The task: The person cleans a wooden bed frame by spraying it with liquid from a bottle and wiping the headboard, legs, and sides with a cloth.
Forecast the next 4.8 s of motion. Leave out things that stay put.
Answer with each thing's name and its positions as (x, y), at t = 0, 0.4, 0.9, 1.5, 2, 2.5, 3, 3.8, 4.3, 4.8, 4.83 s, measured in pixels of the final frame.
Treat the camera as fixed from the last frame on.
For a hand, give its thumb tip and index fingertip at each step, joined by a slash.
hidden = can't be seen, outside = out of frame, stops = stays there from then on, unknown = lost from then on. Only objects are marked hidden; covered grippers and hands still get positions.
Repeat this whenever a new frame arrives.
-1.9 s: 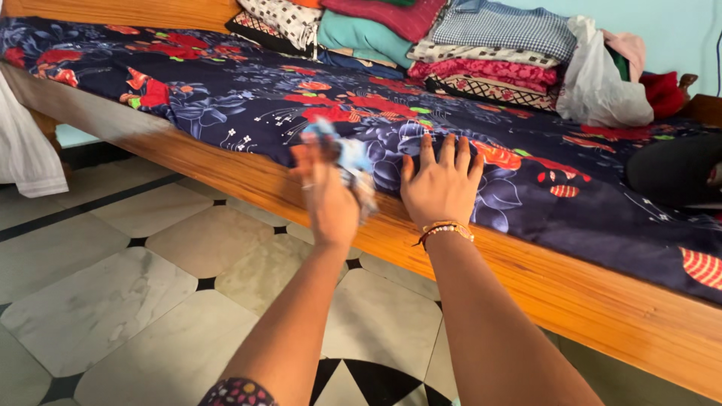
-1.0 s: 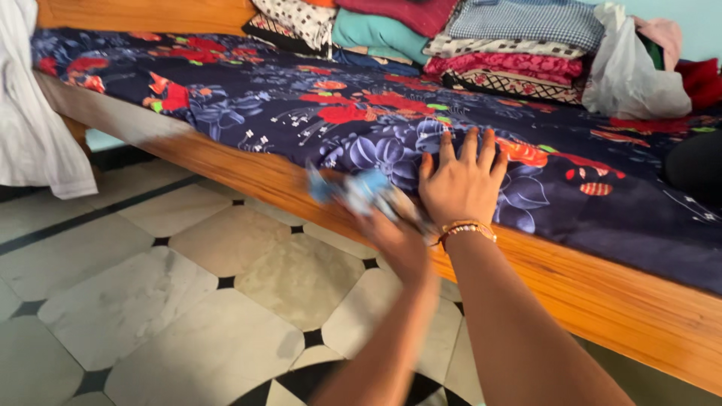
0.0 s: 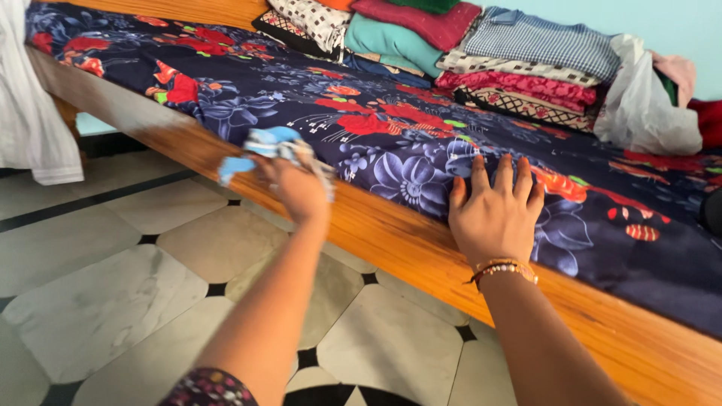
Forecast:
blue patterned cloth: (276, 155) (302, 219) (264, 210) (317, 227) (370, 262) (356, 256) (388, 287) (558, 375) (549, 369) outside outside
left hand: (298, 152)/(273, 149) (319, 208)/(317, 213) (277, 196)/(279, 203) (320, 232)/(320, 230) (349, 247)/(369, 244) (357, 254)/(372, 255) (379, 271)/(396, 272) (521, 354)/(516, 345) outside (498, 393)/(479, 376) (501, 396)/(480, 378)
right hand: (460, 184)/(481, 159) (460, 183)/(480, 158) (463, 183)/(483, 157) (461, 183)/(483, 158) (455, 183)/(476, 157) (456, 179)/(478, 153) (465, 343)/(466, 324) (609, 368)/(600, 359) (625, 352)/(603, 346) outside outside

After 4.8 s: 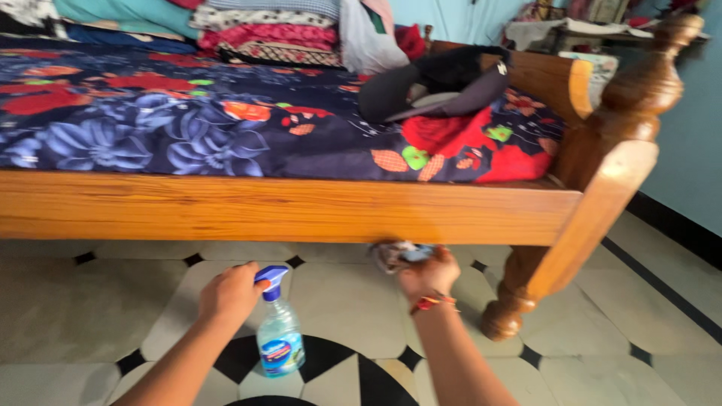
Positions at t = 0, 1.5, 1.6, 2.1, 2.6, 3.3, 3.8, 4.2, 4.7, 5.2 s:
blue patterned cloth: (400, 255) (416, 256) (422, 242) (480, 238) (487, 242) (497, 246) (507, 241) (500, 241) (491, 243) (482, 244)
spray bottle with blue trigger: (278, 325) (297, 309) stops
left hand: (269, 282)/(254, 278) (422, 262)/(417, 252) (432, 251)/(426, 236) (477, 236)/(462, 220) (496, 212)/(498, 210) (494, 241)/(486, 226) (494, 233)/(495, 226) (497, 215)/(494, 211) (493, 226)/(491, 220) (484, 246)/(480, 233)
right hand: (443, 247)/(435, 237) (438, 255)/(424, 248) (446, 247)/(434, 239) (506, 250)/(500, 244) (503, 264)/(500, 261) (521, 200)/(523, 180) (538, 183)/(536, 171) (535, 184)/(535, 171) stops

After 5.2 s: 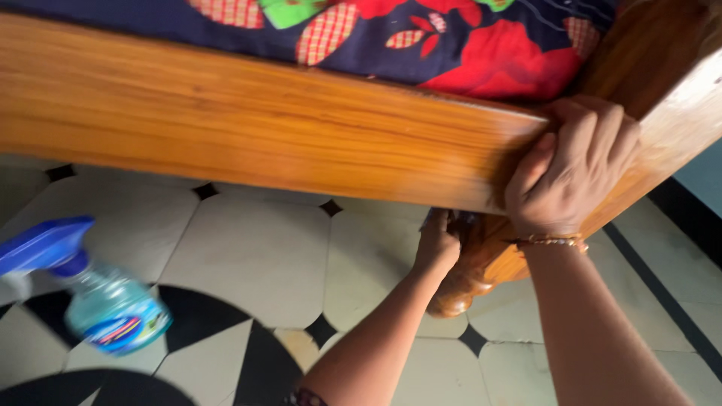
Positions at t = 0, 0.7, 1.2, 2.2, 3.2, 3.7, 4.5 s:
blue patterned cloth: (453, 219) (475, 240) (435, 252) hidden (439, 290) (389, 269) (319, 232)
left hand: (455, 222)/(454, 204) (467, 255)/(459, 235) (451, 254)/(450, 242) (492, 171)/(492, 163) (439, 309)/(428, 277) (404, 272)/(395, 253) (306, 230)/(310, 208)
right hand: (551, 139)/(556, 116) (554, 141)/(555, 124) (553, 137)/(556, 121) (549, 139)/(550, 125) (548, 147)/(554, 129) (541, 132)/(555, 107) (476, 184)/(521, 91)

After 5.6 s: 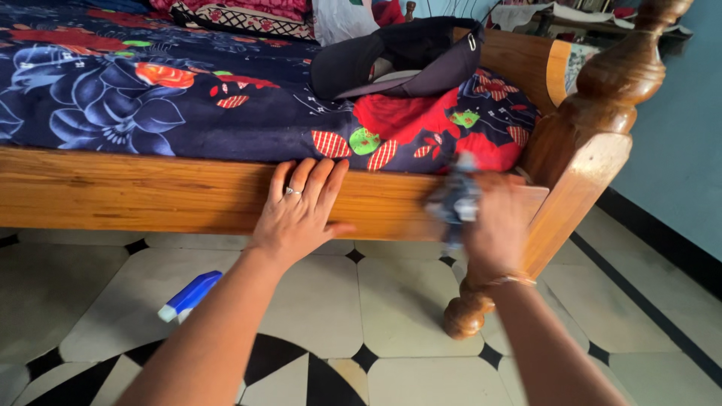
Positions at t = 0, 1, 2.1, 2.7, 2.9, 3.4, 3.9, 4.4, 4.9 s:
blue patterned cloth: (455, 201) (527, 191) (549, 198) (135, 179) (128, 183) (88, 169) (216, 224) outside (17, 173)
left hand: (352, 225)/(340, 161) (330, 235)/(341, 159) (229, 189)/(236, 167) (50, 184)/(68, 152) (57, 187)/(68, 158) (15, 158)/(22, 134) (22, 204)/(30, 173) (62, 230)/outside (42, 169)/outside
right hand: (478, 208)/(480, 176) (530, 211)/(537, 176) (515, 203)/(533, 184) (142, 203)/(113, 154) (156, 199)/(126, 160) (38, 217)/(20, 170) (238, 259)/(186, 251) (39, 219)/(5, 190) (114, 170)/(119, 154)

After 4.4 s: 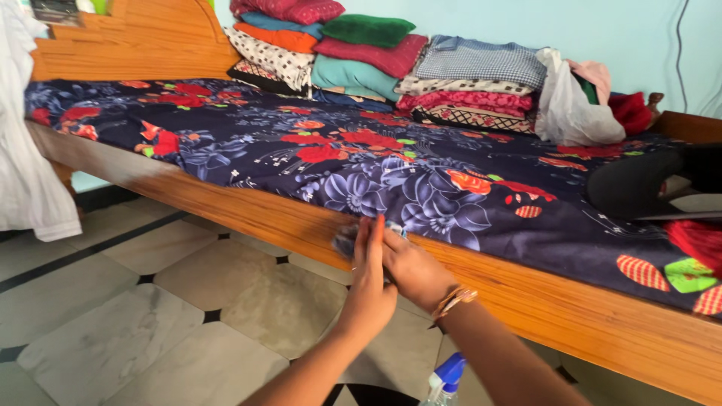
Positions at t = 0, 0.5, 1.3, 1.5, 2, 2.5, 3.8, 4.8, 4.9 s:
blue patterned cloth: (363, 239) (363, 229) (334, 216) (281, 214) (343, 236) (336, 189) (371, 202) (365, 210) (371, 216)
left hand: (390, 279)/(374, 219) (373, 228)/(343, 197) (339, 213)/(315, 184) (282, 200)/(256, 191) (331, 232)/(300, 247) (359, 202)/(321, 177) (365, 204)/(364, 193) (374, 219)/(361, 193) (379, 223)/(366, 200)
right hand: (382, 268)/(370, 244) (438, 243)/(444, 231) (430, 235)/(443, 229) (428, 233)/(442, 230) (434, 233)/(449, 230) (435, 236)/(448, 229) (452, 232)/(457, 221) (464, 215)/(477, 229) (476, 213)/(486, 235)

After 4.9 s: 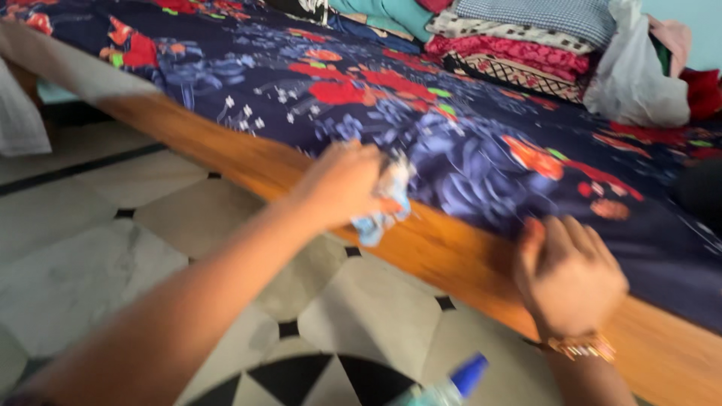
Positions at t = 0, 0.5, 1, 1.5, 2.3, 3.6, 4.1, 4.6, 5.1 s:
blue patterned cloth: (386, 201) (392, 197) (402, 203) (393, 216) (244, 237) (289, 192) (231, 163) (329, 230) (239, 157)
left hand: (396, 212)/(381, 178) (403, 212)/(388, 172) (417, 219)/(397, 175) (399, 230)/(385, 190) (229, 210)/(255, 194) (195, 146)/(197, 122) (185, 142)/(190, 122) (190, 141)/(192, 125) (193, 148)/(193, 118)
right hand: (536, 220)/(546, 253) (559, 213)/(562, 254) (569, 216)/(577, 250) (556, 234)/(558, 258) (360, 248)/(405, 196) (281, 215)/(280, 162) (226, 182)/(216, 133) (313, 246)/(309, 198) (226, 180)/(225, 120)

